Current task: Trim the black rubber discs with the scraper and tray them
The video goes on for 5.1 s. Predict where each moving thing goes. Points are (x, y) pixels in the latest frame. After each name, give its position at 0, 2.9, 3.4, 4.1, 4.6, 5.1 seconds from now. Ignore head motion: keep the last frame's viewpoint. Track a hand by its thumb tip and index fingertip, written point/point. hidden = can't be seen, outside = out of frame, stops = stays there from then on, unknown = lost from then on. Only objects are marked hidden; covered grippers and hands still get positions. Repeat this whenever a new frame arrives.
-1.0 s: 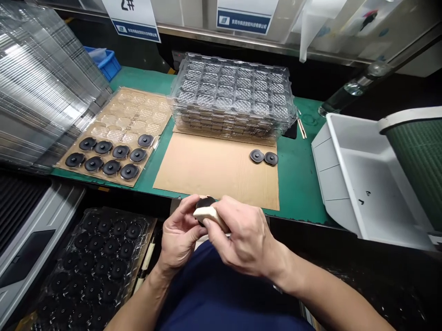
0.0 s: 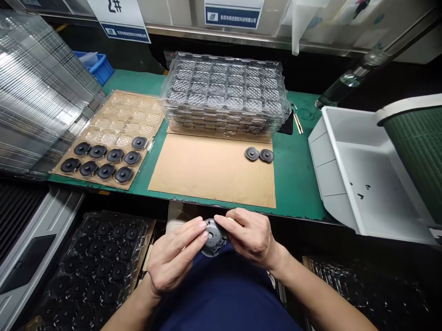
black rubber disc: (252, 154) (276, 151) (269, 167) (246, 216) (240, 213) (238, 214)
cream scraper: hidden hidden hidden (251, 203) (244, 227) (256, 211)
left hand: (192, 245)/(209, 238) (260, 160)/(262, 141) unknown

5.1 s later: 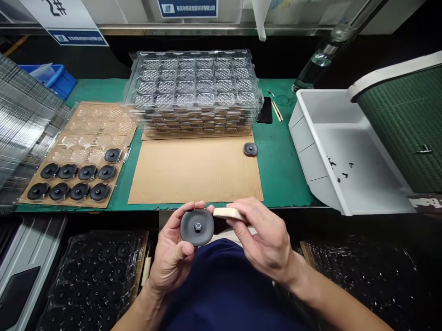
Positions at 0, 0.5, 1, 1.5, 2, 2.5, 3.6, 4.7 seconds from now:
black rubber disc: (198, 227) (199, 229) (201, 237) (204, 240) (207, 241) (207, 241) (201, 237) (188, 230)
cream scraper: (229, 214) (215, 244) (221, 242) (220, 244) (217, 229) (221, 235) (200, 227) (202, 233)
left hand: (191, 243)/(192, 205) (197, 243)/(193, 208) (184, 229)/(199, 214) (193, 222)/(208, 218) (196, 220)/(214, 219) (199, 220)/(217, 226) (194, 216)/(206, 218) (174, 229)/(184, 210)
right hand: (234, 220)/(225, 211) (223, 239)/(219, 247) (226, 238)/(228, 247) (225, 239)/(228, 247) (227, 237)/(229, 243) (225, 236)/(228, 242) (207, 235)/(211, 235) (209, 231)/(216, 241)

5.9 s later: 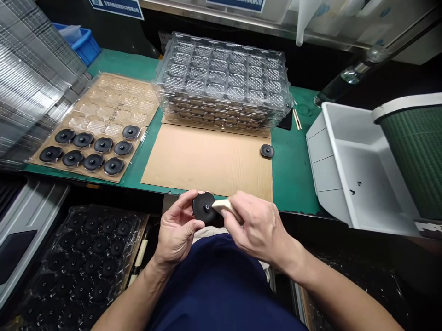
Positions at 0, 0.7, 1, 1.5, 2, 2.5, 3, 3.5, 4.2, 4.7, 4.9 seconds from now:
black rubber disc: (205, 209) (207, 215) (205, 224) (205, 223) (211, 225) (210, 220) (207, 210) (217, 220) (224, 229) (230, 232) (230, 232)
cream scraper: (222, 205) (224, 221) (230, 211) (229, 217) (227, 216) (217, 207) (227, 207) (231, 239) (238, 250) hidden hidden
left hand: (206, 222)/(195, 192) (199, 213)/(204, 195) (196, 213)/(207, 202) (197, 209)/(209, 202) (206, 209)/(219, 207) (201, 207)/(213, 202) (203, 221)/(195, 191) (211, 218)/(213, 199) (228, 212)/(230, 207) (214, 240)/(228, 236) (213, 241)/(227, 236)
right hand: (225, 216)/(237, 228) (231, 219)/(243, 227) (236, 217)/(245, 228) (234, 224)/(241, 234) (232, 223)/(238, 231) (225, 217)/(226, 221) (231, 208)/(234, 214) (224, 223)/(232, 237) (233, 229)/(243, 246) (248, 229)/(240, 218) (249, 230)/(242, 219)

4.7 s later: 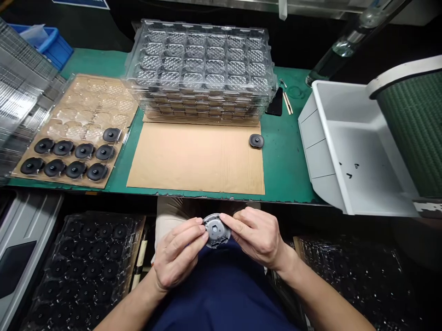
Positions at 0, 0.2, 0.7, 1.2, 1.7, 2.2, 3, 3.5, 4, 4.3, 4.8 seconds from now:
black rubber disc: (215, 230) (216, 230) (223, 210) (177, 56) (135, 65) (144, 71) stops
black rubber disc: (256, 141) (256, 141) (256, 141) (256, 141) (256, 141) (256, 141) (240, 178) (226, 203) (216, 215) (203, 213) (197, 216)
cream scraper: hidden hidden hidden (248, 182) (250, 179) (251, 177) hidden hidden (237, 231) (234, 205) (208, 214)
left hand: (197, 241)/(209, 236) (196, 241)/(207, 236) (210, 213)/(219, 205) (167, 41)/(168, 37) (145, 45)/(137, 49) (247, 138)/(261, 124) (243, 177)/(238, 169) (205, 208)/(224, 208) (214, 230)/(214, 193) (202, 232)/(200, 194) (195, 234)/(193, 196)
right hand: (232, 226)/(222, 216) (233, 227)/(223, 217) (243, 211)/(236, 216) (252, 173)/(246, 178) (255, 171)/(248, 175) (257, 169)/(249, 176) (250, 178)/(246, 184) (246, 202)/(238, 191) (225, 209)/(236, 227) (231, 203)/(228, 191) (215, 227)/(204, 215)

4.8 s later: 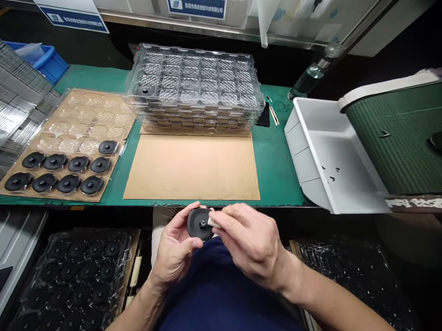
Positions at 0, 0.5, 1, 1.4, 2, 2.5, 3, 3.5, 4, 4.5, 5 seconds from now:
black rubber disc: (201, 223) (202, 228) (212, 243) (199, 222) (211, 234) (204, 230) (206, 225) (203, 227) (211, 237) (208, 232) (201, 233)
cream scraper: (213, 220) (215, 221) (216, 224) (233, 218) (215, 221) (198, 242) (213, 218) (216, 222) (208, 225) (199, 222) (190, 228)
left hand: (202, 240)/(196, 204) (188, 219)/(200, 208) (204, 221)/(217, 228) (186, 207)/(204, 205) (200, 214)/(218, 223) (203, 214)/(218, 229) (193, 208)/(210, 206) (192, 211)/(210, 209) (203, 211)/(217, 224) (198, 209)/(213, 218) (192, 213)/(204, 216)
right hand: (220, 232)/(210, 221) (220, 231)/(210, 220) (223, 232)/(214, 218) (238, 226)/(228, 207) (229, 227)/(219, 220) (214, 241)/(207, 233) (225, 220)/(218, 216) (225, 222)/(219, 219) (218, 232)/(210, 222) (207, 227)/(203, 221) (198, 229)/(196, 225)

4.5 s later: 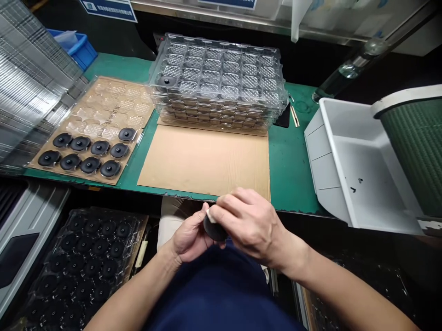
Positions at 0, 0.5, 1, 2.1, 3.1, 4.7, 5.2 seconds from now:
black rubber disc: (215, 226) (207, 227) (195, 208) (205, 213) (198, 207) (278, 232) (295, 260)
cream scraper: (211, 215) (201, 219) (214, 204) (219, 208) (214, 208) (285, 254) (292, 285)
left hand: (209, 203)/(222, 213) (203, 206)/(214, 210) (193, 219)/(187, 190) (194, 209)/(205, 195) (198, 220)/(189, 190) (292, 234)/(278, 212) (306, 252)/(296, 245)
right hand: (218, 221)/(214, 215) (209, 222)/(207, 218) (215, 215)/(223, 223) (223, 216)/(228, 221) (216, 212)/(223, 221) (287, 232)/(281, 244) (290, 265)/(293, 276)

